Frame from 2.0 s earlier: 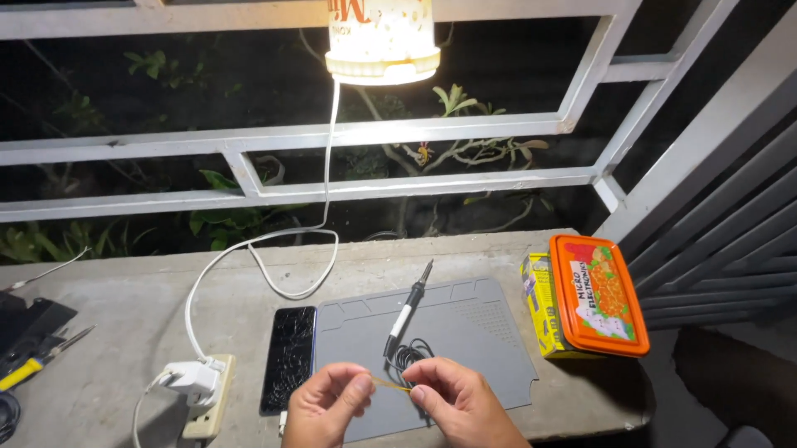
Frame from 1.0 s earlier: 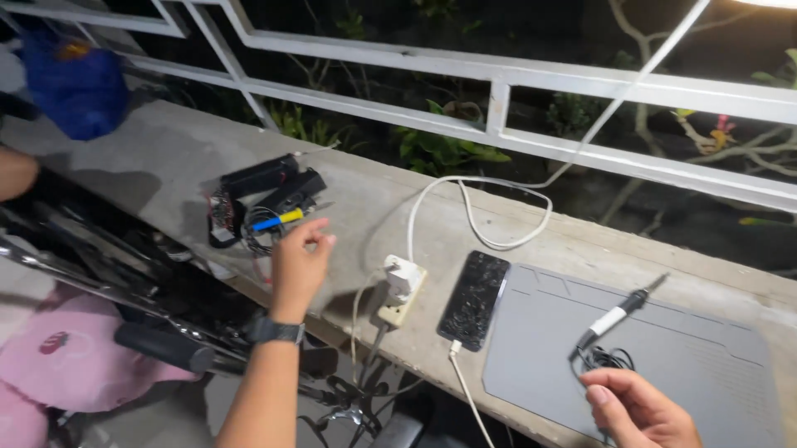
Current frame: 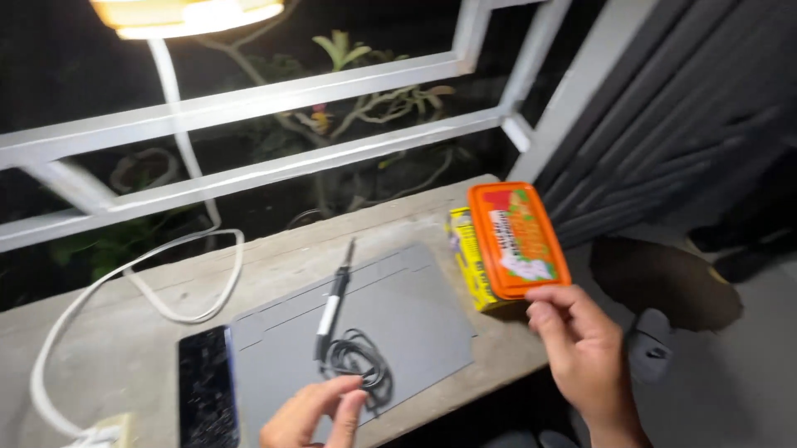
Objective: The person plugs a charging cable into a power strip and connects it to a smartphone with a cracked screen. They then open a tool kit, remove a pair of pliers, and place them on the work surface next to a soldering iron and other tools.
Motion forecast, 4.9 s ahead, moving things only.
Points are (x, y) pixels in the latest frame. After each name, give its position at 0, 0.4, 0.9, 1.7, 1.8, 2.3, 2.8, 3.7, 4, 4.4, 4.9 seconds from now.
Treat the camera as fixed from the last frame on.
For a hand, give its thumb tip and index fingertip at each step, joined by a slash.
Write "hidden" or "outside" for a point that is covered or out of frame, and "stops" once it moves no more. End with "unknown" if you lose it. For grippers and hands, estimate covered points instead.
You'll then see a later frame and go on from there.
orange plastic lid: (518, 239) (518, 239) (539, 235) (461, 316) (459, 317) (457, 309) (500, 279) (521, 251) stops
black plastic tool box: (516, 254) (516, 254) (536, 250) (460, 326) (458, 327) (455, 321) stops
left hand: (357, 391)/(360, 382) (489, 372)/(484, 365) (509, 371)/(505, 357) (468, 382)/(425, 334) (474, 382)/(424, 333) (467, 386)/(429, 335) (460, 396)/(428, 334) (473, 412)/(434, 352) (462, 380)/(454, 352) (430, 358)/(439, 338) (474, 371)/(460, 333)
right hand: (534, 309)/(527, 298) (504, 297)/(547, 248) (512, 285)/(540, 247) (451, 379)/(466, 340) (451, 396)/(461, 343) (458, 384)/(460, 344) (546, 317)/(538, 294) (571, 280)/(576, 269) (512, 352)/(508, 349) (488, 358)/(498, 364) (483, 364)/(495, 356)

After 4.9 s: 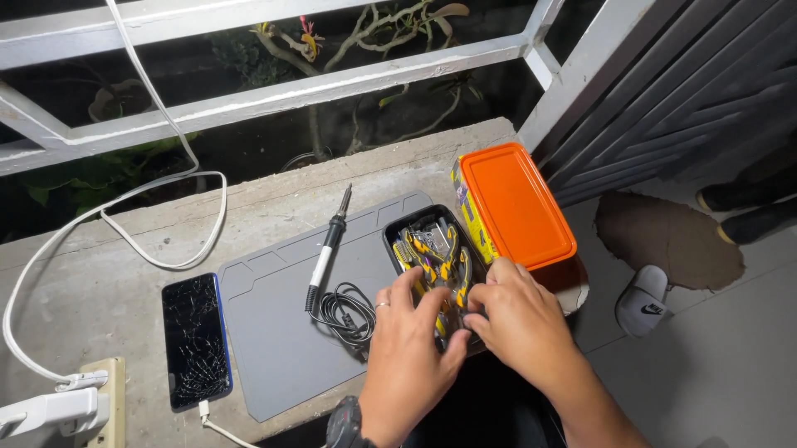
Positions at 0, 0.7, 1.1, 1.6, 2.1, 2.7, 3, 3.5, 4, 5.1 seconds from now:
clear plastic bag of small parts: (483, 322) (490, 323) (526, 295) (437, 339) (393, 409) (328, 358) (327, 366) (325, 392) (330, 388) (324, 396)
yellow and black long-nose pliers: (448, 274) (448, 274) (448, 274) (448, 274) (435, 261) (433, 264) (442, 270) (387, 164) stops
yellow and black combination pliers: (433, 254) (433, 254) (433, 254) (433, 254) (433, 254) (433, 254) (433, 254) (433, 254) (433, 254) (381, 190)
white and black soldering iron with cord: (325, 256) (325, 256) (325, 256) (325, 256) (325, 256) (324, 256) (318, 270) (317, 297) stops
left hand: (459, 332)/(446, 293) (459, 328)/(444, 285) (454, 328)/(443, 296) (428, 324)/(427, 307) (384, 335)/(398, 350) (325, 287)/(302, 269) (309, 303)/(312, 318) (310, 336)/(318, 341) (319, 336)/(317, 344) (313, 343)/(308, 331)
right hand: (467, 322)/(480, 314) (506, 312)/(512, 315) (553, 290)/(556, 297) (469, 311)/(465, 304) (428, 301)/(447, 266) (462, 286)/(451, 266) (469, 283)/(465, 272) (413, 169)/(407, 166) (455, 244)/(436, 249) (401, 211)/(398, 196)

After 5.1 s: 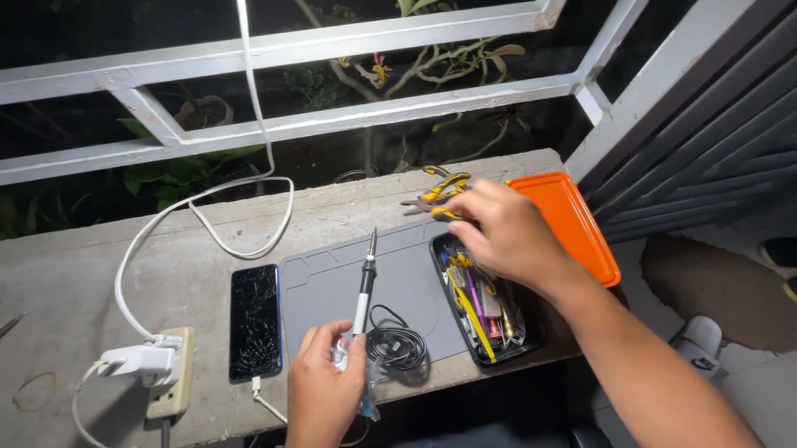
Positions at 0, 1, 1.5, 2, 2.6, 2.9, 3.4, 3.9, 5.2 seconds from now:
clear plastic bag of small parts: (365, 388) (368, 389) (366, 391) (367, 390) (360, 389) (349, 393) (355, 394) (365, 387) (423, 352)
yellow and black combination pliers: (435, 205) (413, 200) (425, 195) (433, 194) stops
yellow and black cutting pliers: (466, 266) (466, 266) (466, 266) (466, 266) (466, 266) (466, 252) (467, 167) (451, 179) (452, 183)
left hand: (359, 339)/(354, 329) (356, 344)/(347, 347) (353, 345)/(347, 349) (355, 344)/(347, 349) (351, 337)/(345, 340) (335, 342)/(328, 340) (348, 343)/(350, 341) (360, 331)/(369, 339) (432, 364)/(409, 310)
right hand: (452, 226)/(450, 212) (439, 217)/(430, 186) (443, 211)/(422, 177) (447, 216)/(432, 169) (482, 280)/(472, 259) (483, 264)/(475, 247) (494, 170)/(486, 160) (466, 185)/(466, 171) (438, 373)/(447, 316)

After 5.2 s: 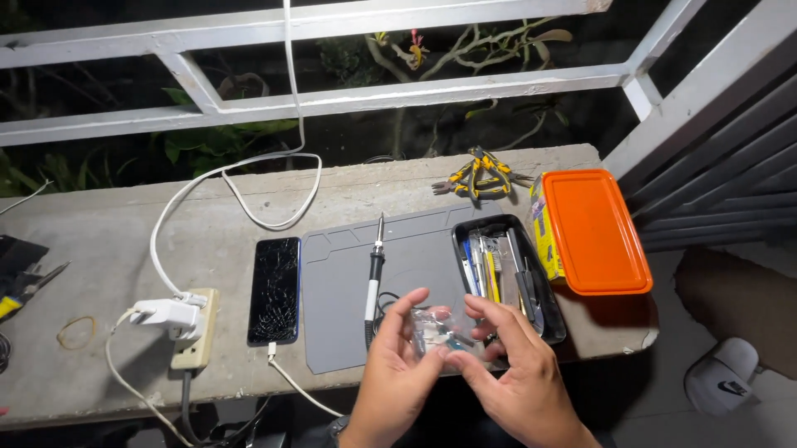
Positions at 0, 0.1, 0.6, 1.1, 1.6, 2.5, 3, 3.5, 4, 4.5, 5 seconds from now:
clear plastic bag of small parts: (438, 335) (443, 337) (463, 341) (472, 338) (460, 344) (457, 328) (457, 344) (463, 346) (457, 352) (436, 350) (440, 342)
small blue-gray block: hidden hidden hidden hidden hidden hidden hidden (446, 331) (453, 336) (478, 314) (543, 324)
left hand: (446, 348)/(428, 293) (452, 354)/(435, 297) (456, 361)/(457, 316) (448, 345)/(446, 355) (422, 336)/(425, 331) (465, 355)/(454, 329) (452, 348)/(452, 312) (454, 346)/(458, 332) (451, 347)/(445, 341) (448, 345)/(446, 327) (442, 332)/(423, 339)
right hand: (451, 357)/(467, 302) (459, 348)/(466, 299) (475, 347)/(480, 308) (463, 358)/(480, 300) (467, 360)/(472, 307) (467, 341)/(473, 305) (480, 337)/(479, 308) (489, 329)/(472, 315) (481, 332)/(463, 324) (504, 305)/(487, 297) (555, 288)/(522, 294)

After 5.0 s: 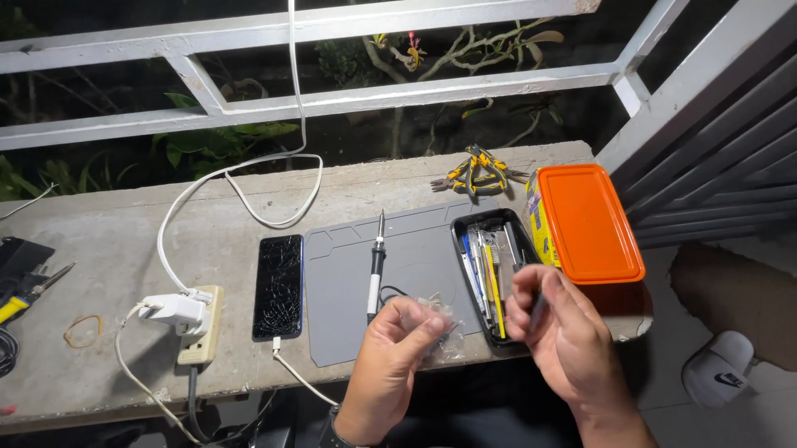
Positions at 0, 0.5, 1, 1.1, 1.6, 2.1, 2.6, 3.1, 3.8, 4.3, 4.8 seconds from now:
clear plastic bag of small parts: (438, 331) (513, 260) (563, 248) (555, 255) (569, 237) (572, 246) (591, 256) (591, 263) (591, 269) (608, 268) (596, 268)
small blue-gray block: (538, 311) (583, 278) (629, 244) (620, 254) (630, 248) (634, 257) (655, 267) (655, 275) (656, 280) (673, 282) (662, 281)
left hand: (440, 321)/(422, 328) (532, 270)/(518, 246) (454, 240)/(462, 232) (463, 255)/(468, 254) (488, 267)/(484, 268) (484, 266)/(484, 237) (485, 271)/(485, 249) (533, 290)/(523, 299) (524, 269)/(505, 260) (516, 270)/(519, 267) (521, 272)/(508, 252)
right hand: (548, 276)/(517, 283) (523, 270)/(528, 254) (603, 228)/(585, 219) (590, 245)/(574, 240) (590, 232)/(590, 232) (592, 240)/(593, 241) (614, 250)/(614, 248) (612, 256)/(611, 256) (611, 261)/(610, 260) (625, 258)/(629, 256) (613, 257)/(617, 257)

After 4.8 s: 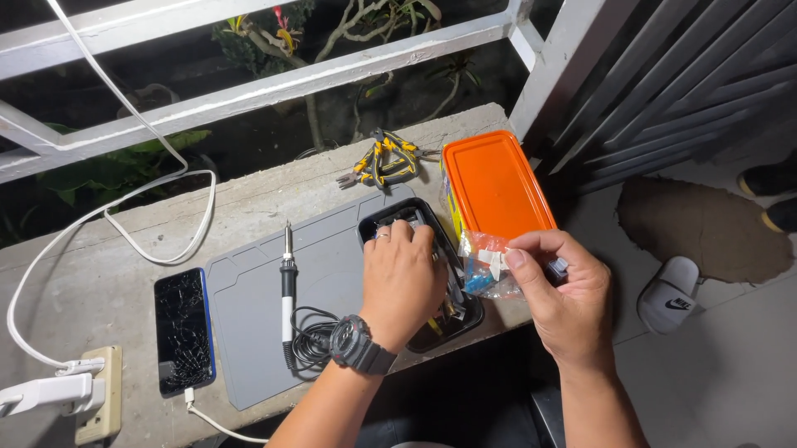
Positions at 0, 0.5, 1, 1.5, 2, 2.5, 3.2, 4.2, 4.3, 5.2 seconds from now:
clear plastic bag of small parts: (489, 265) (490, 266) (489, 265) (470, 264) (389, 266) (356, 265) stops
small blue-gray block: (558, 268) (557, 267) (558, 263) (540, 259) hidden hidden (424, 332) (385, 361) (386, 359) (402, 372)
small metal tweezers: hidden hidden hidden (367, 226) (314, 321) (317, 350) (316, 365) (342, 377) (343, 376) (349, 364)
left hand: (439, 266)/(423, 247) (435, 249)/(426, 241) (439, 240)/(435, 245) (346, 209)/(348, 207) (317, 310)/(318, 278) (321, 348)/(323, 317) (303, 360)/(330, 329) (339, 403)/(340, 352) (341, 400)/(337, 346) (343, 385)/(342, 334)
right hand: (507, 248)/(512, 246) (508, 249)/(512, 247) (507, 245)/(512, 242) (496, 239)/(501, 234) (419, 249)/(413, 237) (391, 346)/(404, 314) (392, 336)/(387, 312) (354, 344)/(352, 364) (356, 340)/(355, 359) (354, 369)/(360, 359)

